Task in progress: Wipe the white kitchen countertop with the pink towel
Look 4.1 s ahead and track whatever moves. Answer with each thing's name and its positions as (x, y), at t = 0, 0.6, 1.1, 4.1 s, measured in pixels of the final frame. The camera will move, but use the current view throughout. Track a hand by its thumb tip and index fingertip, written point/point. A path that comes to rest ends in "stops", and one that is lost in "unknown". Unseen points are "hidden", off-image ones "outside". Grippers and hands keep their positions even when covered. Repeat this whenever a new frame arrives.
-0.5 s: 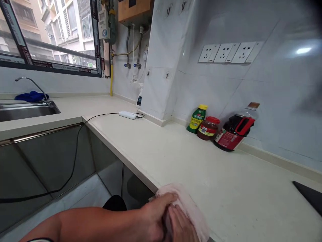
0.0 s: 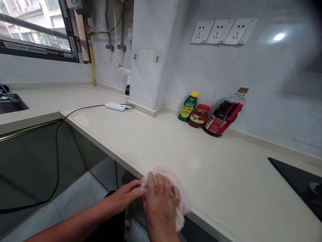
pink towel: (169, 192) (172, 195) outside outside
left hand: (147, 190)/(146, 193) (146, 150)/(144, 151) (143, 146)/(140, 146) (195, 209)/(200, 187)
right hand: (150, 187)/(149, 174) (158, 192)/(157, 181) outside outside

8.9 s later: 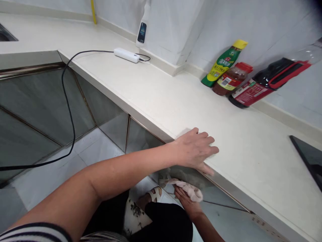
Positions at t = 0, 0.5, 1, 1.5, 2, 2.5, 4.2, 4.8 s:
pink towel: (187, 190) (199, 181) (181, 188) (212, 235) (183, 203) (174, 205) outside (212, 133)
left hand: (215, 174)/(210, 152) (215, 174)/(210, 152) (215, 175)/(209, 152) (212, 193)/(215, 182) (175, 189)/(175, 190) (216, 193)/(200, 188) outside unknown
right hand: (177, 192)/(172, 190) (178, 180)/(173, 170) (166, 189)/(167, 184) (234, 231)/(238, 219) (203, 216)/(209, 196) (187, 220)/(183, 198) unknown

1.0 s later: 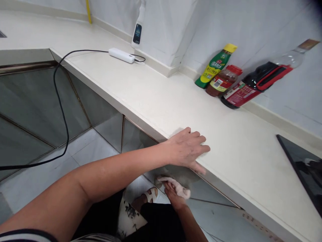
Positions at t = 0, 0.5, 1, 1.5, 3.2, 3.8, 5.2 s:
pink towel: (176, 188) (205, 233) (177, 202) (167, 204) outside (204, 133) (246, 152)
left hand: (207, 173)/(201, 151) (204, 191)/(207, 180) (168, 188)/(169, 189) (205, 190)/(190, 186) outside unknown
right hand: (161, 189)/(162, 184) (226, 228)/(230, 216) (195, 214)/(201, 195) (180, 218)/(177, 197) unknown

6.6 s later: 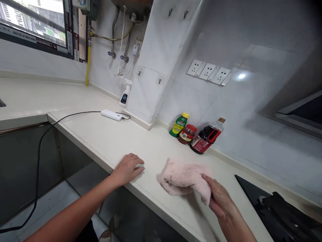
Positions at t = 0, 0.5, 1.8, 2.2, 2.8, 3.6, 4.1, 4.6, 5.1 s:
pink towel: (185, 179) (184, 195) hidden (241, 234) (226, 198) (214, 171) outside (235, 234) (164, 195)
left hand: (142, 169)/(143, 166) (142, 168)/(142, 166) (143, 165)/(142, 164) (144, 165)/(142, 164) (144, 166)/(143, 164) (143, 163)/(140, 160) (143, 162)/(140, 159) (145, 163)/(142, 159) (142, 162)/(139, 159)
right hand: (199, 177)/(199, 175) (208, 198)/(215, 194) unknown

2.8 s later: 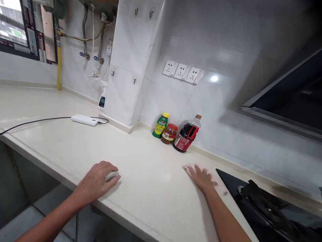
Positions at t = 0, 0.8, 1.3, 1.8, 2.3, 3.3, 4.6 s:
pink towel: (208, 197) (197, 169) outside (219, 236) (142, 207) outside (193, 189)
left hand: (118, 177)/(117, 174) (116, 173)/(115, 170) (116, 172)/(115, 168) (118, 172)/(117, 168) (116, 172)/(114, 168) (118, 175)/(117, 170) (116, 174)/(116, 171)

